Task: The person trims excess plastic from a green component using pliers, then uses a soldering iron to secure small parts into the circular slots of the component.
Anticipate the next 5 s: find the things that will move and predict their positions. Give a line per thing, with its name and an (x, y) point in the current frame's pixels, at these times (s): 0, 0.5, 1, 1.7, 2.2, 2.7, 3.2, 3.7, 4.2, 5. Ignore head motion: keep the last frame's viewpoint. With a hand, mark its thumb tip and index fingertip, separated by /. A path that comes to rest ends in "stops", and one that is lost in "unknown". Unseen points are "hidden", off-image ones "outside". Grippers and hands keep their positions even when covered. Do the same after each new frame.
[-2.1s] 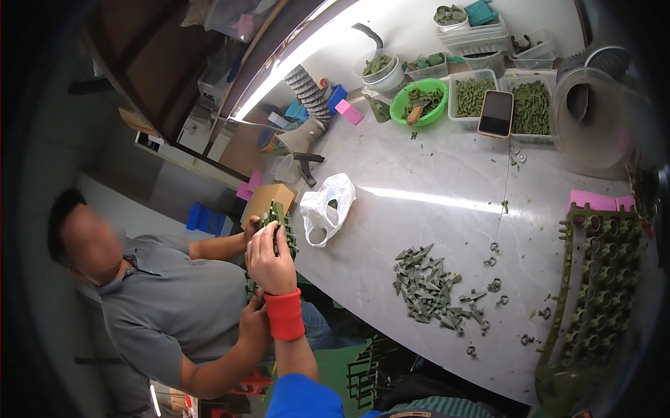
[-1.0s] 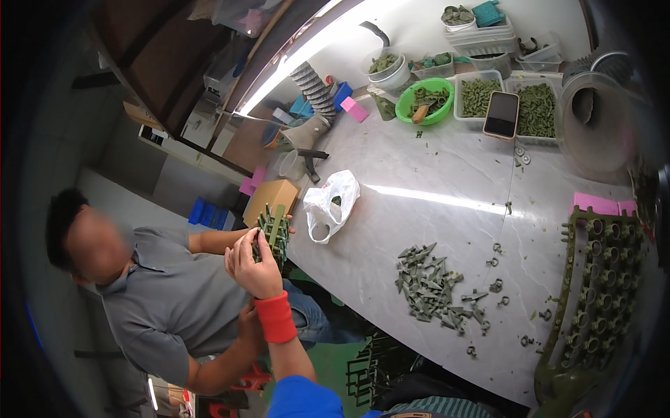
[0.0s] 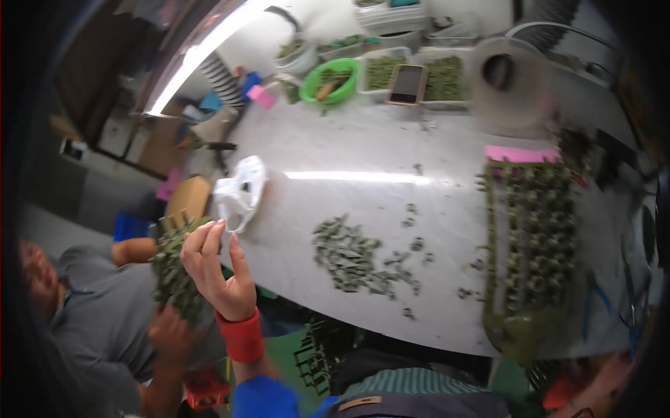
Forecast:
blue-handled soldering iron: hidden (630, 319) (627, 329) (614, 349) (606, 350) (606, 351) (608, 362) (613, 352) (618, 353) (654, 185)
small green ring part: hidden (412, 204) (444, 203) (574, 286) hidden hidden hidden hidden hidden hidden
small green ring part: hidden hidden hidden hidden hidden (410, 218) (547, 287) (571, 293) hidden hidden
left hand: (233, 239)/(223, 224) (413, 207)/(406, 202) (439, 208)/(443, 201) (570, 284)/(575, 283) (568, 285)/(574, 279) (404, 223)/(412, 215) (537, 285)/(545, 281) (567, 292)/(572, 289) (529, 268)/(542, 253) (442, 334)/(445, 328)

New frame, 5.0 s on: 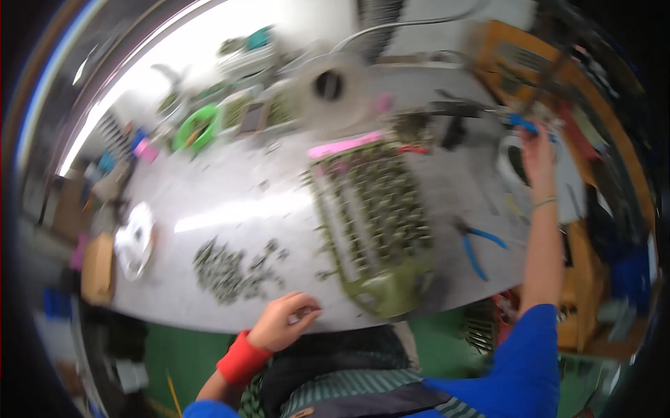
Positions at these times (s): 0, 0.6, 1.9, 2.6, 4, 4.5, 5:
large green molded frame: (374, 222) (374, 222) (387, 222) (416, 198) (396, 212) (393, 212) (382, 216)
blue-handled soldering iron: (500, 117) (474, 113) stops
left hand: (315, 315)/(315, 310) (338, 343)/(341, 339) (388, 316)/(388, 295) (318, 269)/(316, 255) (365, 311)/(378, 303) (364, 309)/(377, 305) (358, 310)/(370, 308)
right hand: (534, 123)/(528, 122) (504, 107)/(504, 118) (421, 302)/(425, 277) (457, 301)/(414, 287) (383, 324)/(377, 328) (380, 323)/(375, 327) (377, 324)/(374, 329)

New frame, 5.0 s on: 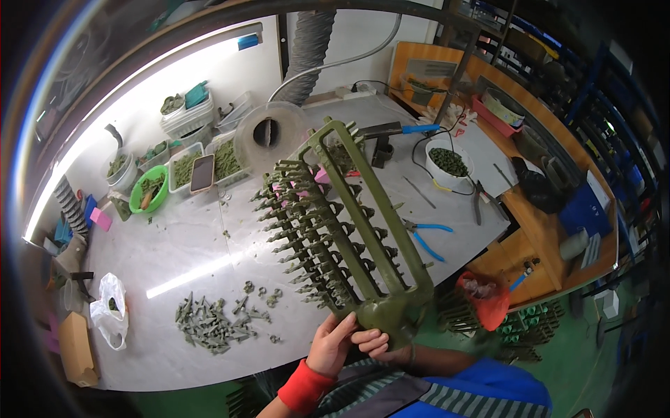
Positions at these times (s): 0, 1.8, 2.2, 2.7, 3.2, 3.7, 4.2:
large green molded frame: (345, 232) (357, 230) (353, 232) (363, 232) (368, 233) (380, 232) (373, 238)
left hand: (350, 315)/(359, 312) (357, 321)/(362, 320) (357, 320)/(362, 320) (360, 322)/(366, 317) (363, 323)/(369, 316) (372, 322)/(377, 315) (375, 320)/(374, 309)

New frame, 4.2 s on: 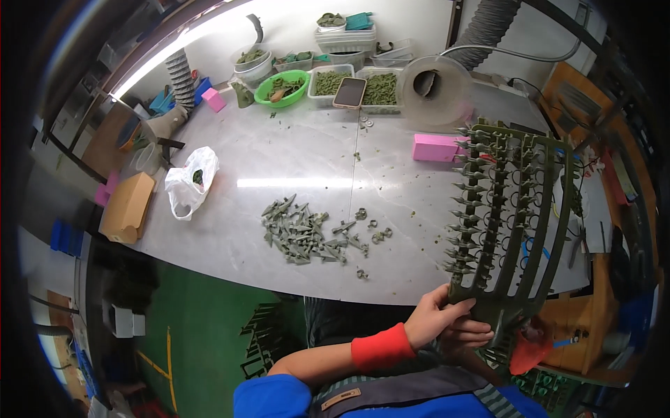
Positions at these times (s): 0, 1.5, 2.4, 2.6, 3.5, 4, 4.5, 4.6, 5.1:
large green molded frame: (507, 225) (450, 209) (448, 216) stops
blue-handled soldering iron: (570, 147) (570, 147) (550, 143) (557, 141) (569, 195) (560, 206) (567, 179) (569, 171) (576, 151)
small green ring part: hidden hidden hidden (365, 220) (331, 200) (395, 179) (468, 145) (468, 146) (472, 151)
left hand: (469, 301)/(470, 291) (431, 264)/(434, 261) (356, 229)/(356, 226) (360, 222)/(362, 213) (330, 198)/(330, 196) (394, 179)/(396, 173) (466, 145)/(467, 142) (464, 146)/(466, 142) (467, 149)/(472, 145)
right hand: (465, 314)/(469, 319) (487, 266)/(481, 252) (574, 145)/(570, 147) (586, 153)/(581, 152) (600, 225)/(593, 218) (594, 238)/(587, 232) (577, 222)/(569, 218) (571, 216)/(563, 212) (556, 194)/(547, 193)

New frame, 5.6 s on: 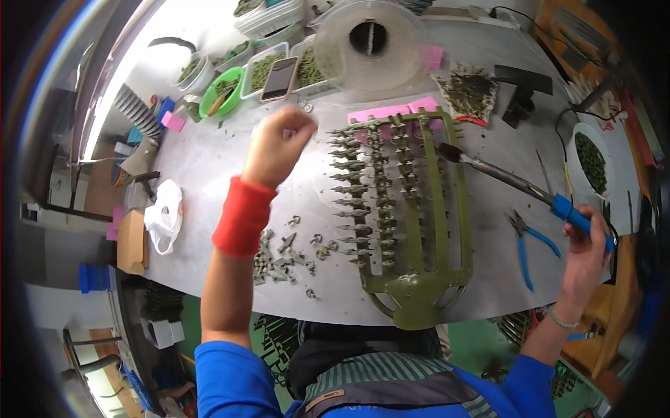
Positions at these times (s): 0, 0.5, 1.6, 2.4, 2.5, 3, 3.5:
blue-handled soldering iron: (536, 192) (533, 205) (533, 197) (531, 209) (532, 206) (517, 185) (542, 214)
small green ring part: hidden hidden hidden (346, 161) (407, 158) (432, 142) hidden
left hand: (321, 134)/(319, 131) (306, 201)/(307, 195) (397, 111)/(397, 104) (338, 173)/(343, 164) (391, 161)/(397, 152) (426, 141)/(431, 134) (324, 136)/(322, 129)
right hand: (598, 220)/(585, 212) (594, 230)/(581, 222) (591, 219)/(576, 214) (592, 232)/(576, 227) (589, 227)/(574, 223) (567, 204)/(553, 199) (598, 237)/(583, 230)

